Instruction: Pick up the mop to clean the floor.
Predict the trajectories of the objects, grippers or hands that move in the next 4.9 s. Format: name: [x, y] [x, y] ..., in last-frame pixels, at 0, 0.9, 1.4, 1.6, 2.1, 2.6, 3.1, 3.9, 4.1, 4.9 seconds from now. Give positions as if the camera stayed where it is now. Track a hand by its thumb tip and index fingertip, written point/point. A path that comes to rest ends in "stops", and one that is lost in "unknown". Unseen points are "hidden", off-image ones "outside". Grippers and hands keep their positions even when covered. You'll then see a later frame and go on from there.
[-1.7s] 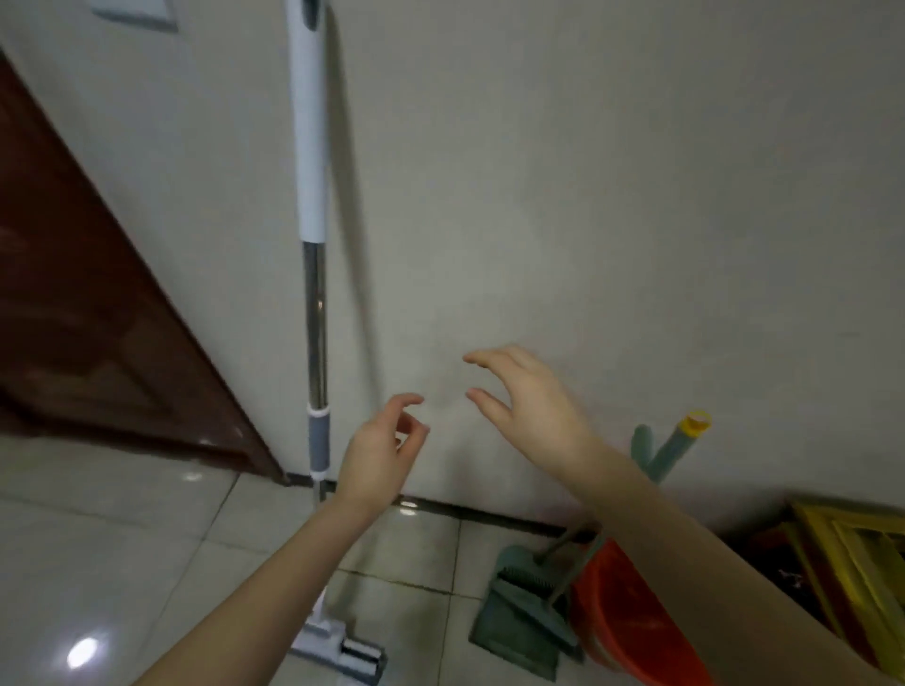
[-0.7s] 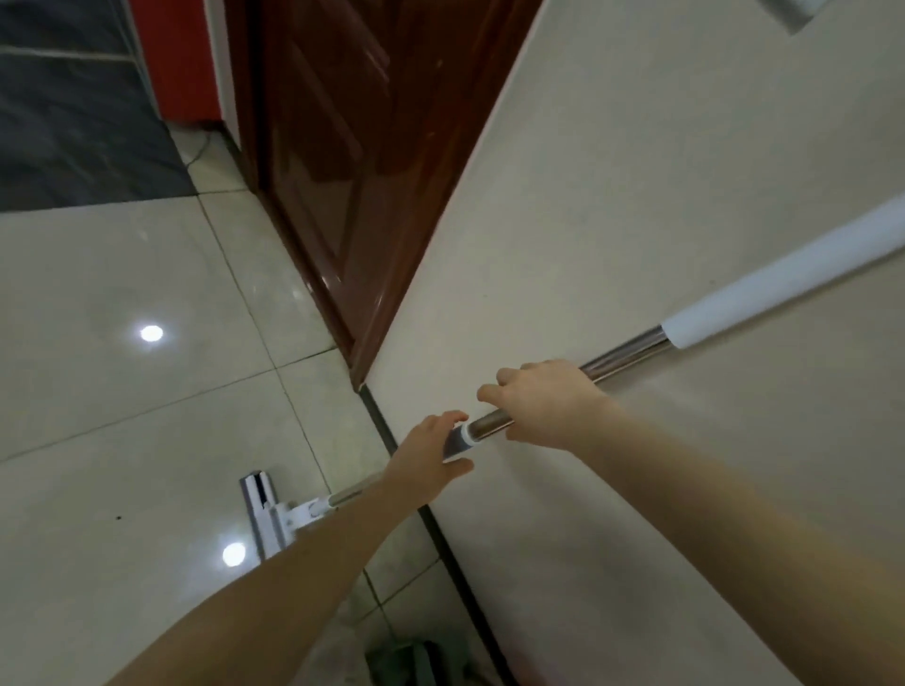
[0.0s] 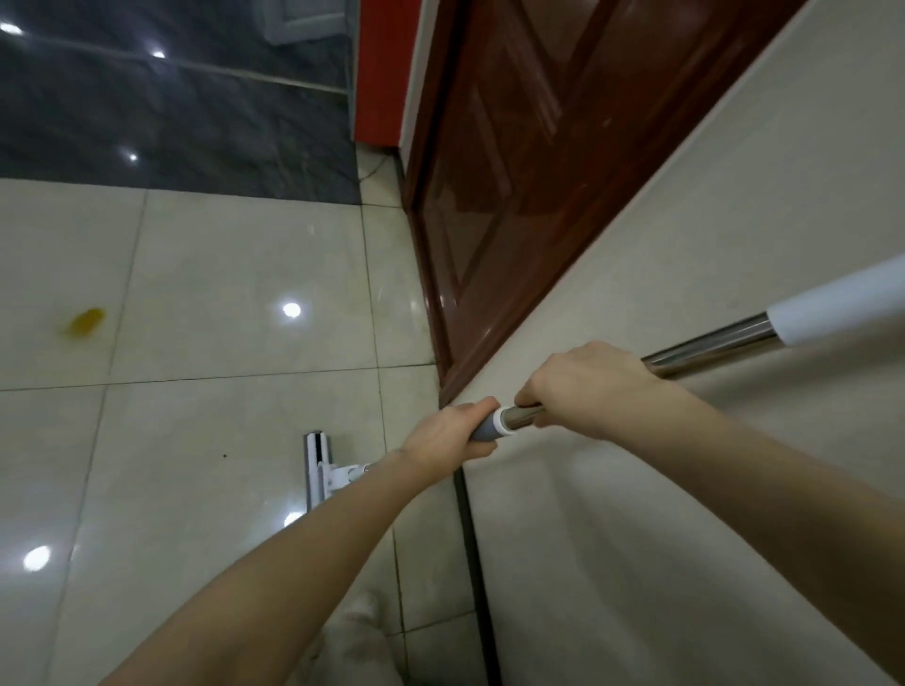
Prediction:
white flat mop with steel pole: [492, 424] [200, 287] [207, 316] [213, 315] [267, 345] [263, 342] [150, 285] [164, 283] [237, 308] [182, 271]
left hand: [495, 446]/[495, 421] [207, 297]/[216, 287] [214, 330]/[221, 316] [211, 328]/[204, 310] [265, 331]/[238, 333] [265, 337]/[244, 338] [158, 284]/[134, 285] [170, 281]/[147, 282] [240, 305]/[214, 311] [177, 267]/[152, 274]
right hand: [533, 411]/[531, 414] [214, 281]/[216, 282] [218, 324]/[209, 310] [239, 332]/[218, 307] [301, 362]/[283, 341] [295, 362]/[282, 332] [168, 294]/[158, 275] [177, 283]/[150, 257] [268, 316]/[235, 289] [219, 266]/[183, 253]

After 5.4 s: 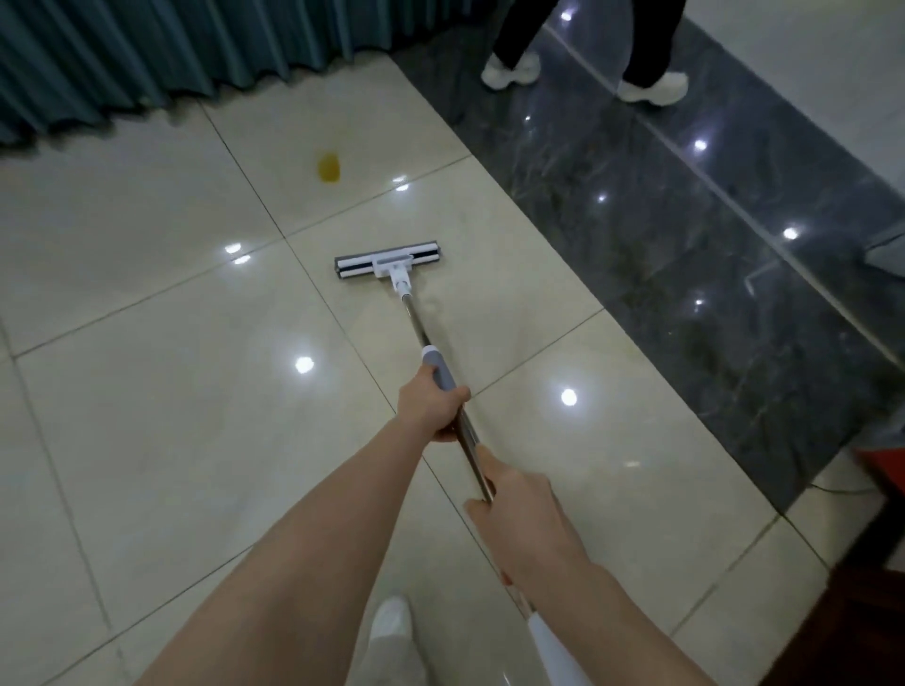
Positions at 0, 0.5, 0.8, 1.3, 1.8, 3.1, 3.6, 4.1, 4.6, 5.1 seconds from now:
white flat mop with steel pole: [461, 417] [430, 262] [436, 182] [385, 86] [343, 69] [339, 37] [347, 33] [399, 101] [398, 74] [393, 4]
left hand: [467, 391]/[443, 367] [433, 244]/[418, 243] [435, 171]/[421, 175] [387, 88]/[375, 95] [349, 66]/[334, 69] [345, 40]/[337, 49] [354, 36]/[342, 41] [407, 107]/[395, 107] [408, 81]/[391, 86] [402, 5]/[391, 10]
right hand: [477, 495]/[470, 443] [451, 292]/[434, 272] [455, 198]/[440, 179] [395, 89]/[387, 69] [349, 72]/[340, 55] [337, 26]/[338, 16] [345, 21]/[345, 17] [390, 98]/[403, 93] [397, 61]/[393, 52] outside

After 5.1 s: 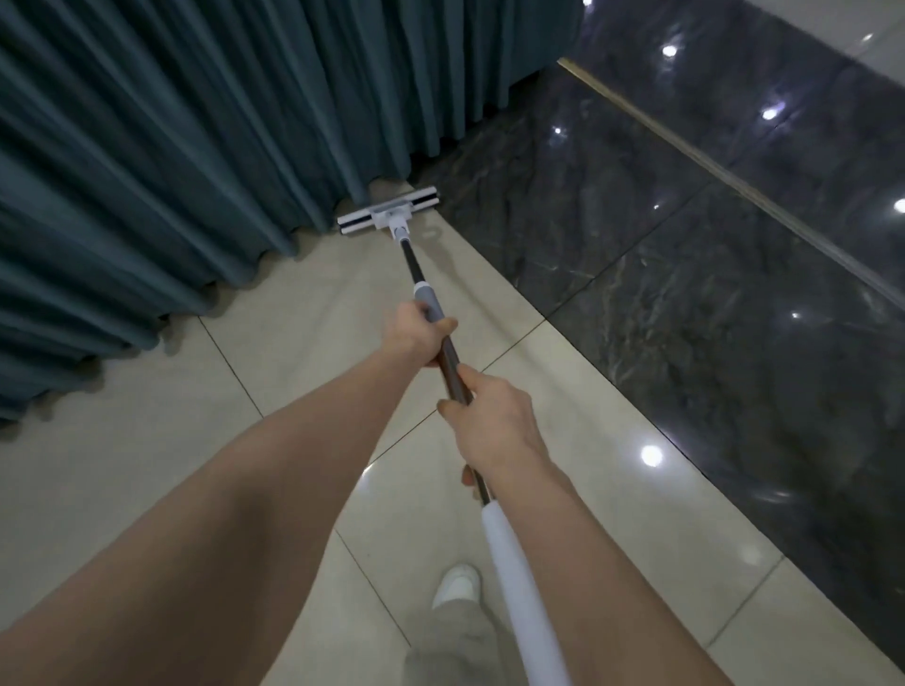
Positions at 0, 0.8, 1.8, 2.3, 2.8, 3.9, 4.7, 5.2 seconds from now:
white flat mop with steel pole: [447, 354] [565, 595] outside outside outside outside outside outside
left hand: [456, 319]/[435, 312] [551, 529]/[513, 483] outside outside outside outside outside outside
right hand: [451, 397]/[443, 379] outside/[589, 635] unknown

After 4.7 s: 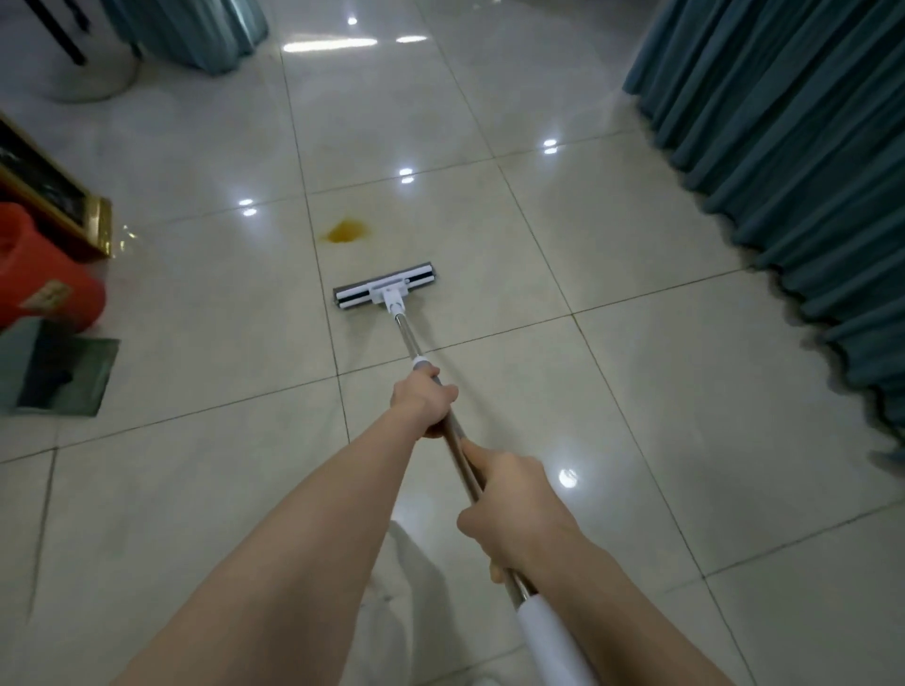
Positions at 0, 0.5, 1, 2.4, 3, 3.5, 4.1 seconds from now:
white flat mop with steel pole: [450, 427] [421, 394] [353, 255] [366, 259] [294, 122] [305, 91] [377, 179]
left hand: [451, 391]/[441, 372] [425, 369]/[420, 352] [361, 248]/[358, 239] [375, 255]/[364, 244] [315, 122]/[297, 127] [314, 94]/[308, 92] [393, 188]/[385, 182]
right hand: [488, 508]/[446, 452] [450, 464]/[423, 409] [362, 277]/[345, 232] [390, 295]/[382, 290] [291, 125]/[299, 128] [302, 88]/[302, 86] [364, 190]/[358, 151]

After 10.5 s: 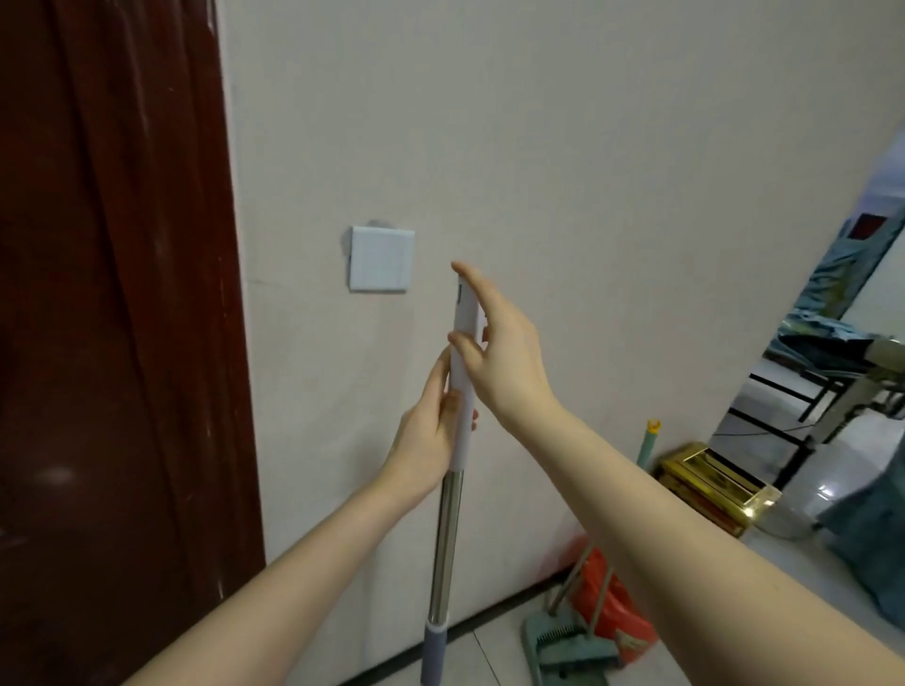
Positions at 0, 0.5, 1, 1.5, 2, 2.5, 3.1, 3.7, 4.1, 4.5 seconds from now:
white flat mop with steel pole: [444, 566] [370, 514] [346, 518] [321, 590] stops
green broom and dustpan set: [591, 615] [591, 615] [591, 615] [591, 615] [591, 615] [591, 615] [618, 564] [564, 593] [533, 611] [522, 606]
left hand: [466, 387]/[461, 341] [364, 339]/[363, 304] [348, 351]/[317, 294] [428, 425]/[416, 379] [626, 496]/[614, 465] [653, 489]/[631, 462] [647, 487]/[636, 481] [602, 511]/[587, 501] [561, 524]/[549, 515] [551, 520]/[539, 509]
right hand: [463, 332]/[458, 260] [361, 285]/[349, 225] [321, 270]/[314, 226] [490, 358]/[482, 312] [682, 442]/[669, 417] [669, 434]/[667, 413] [648, 434]/[644, 424] [605, 454]/[598, 441] [563, 463]/[553, 444] [549, 463]/[542, 446]

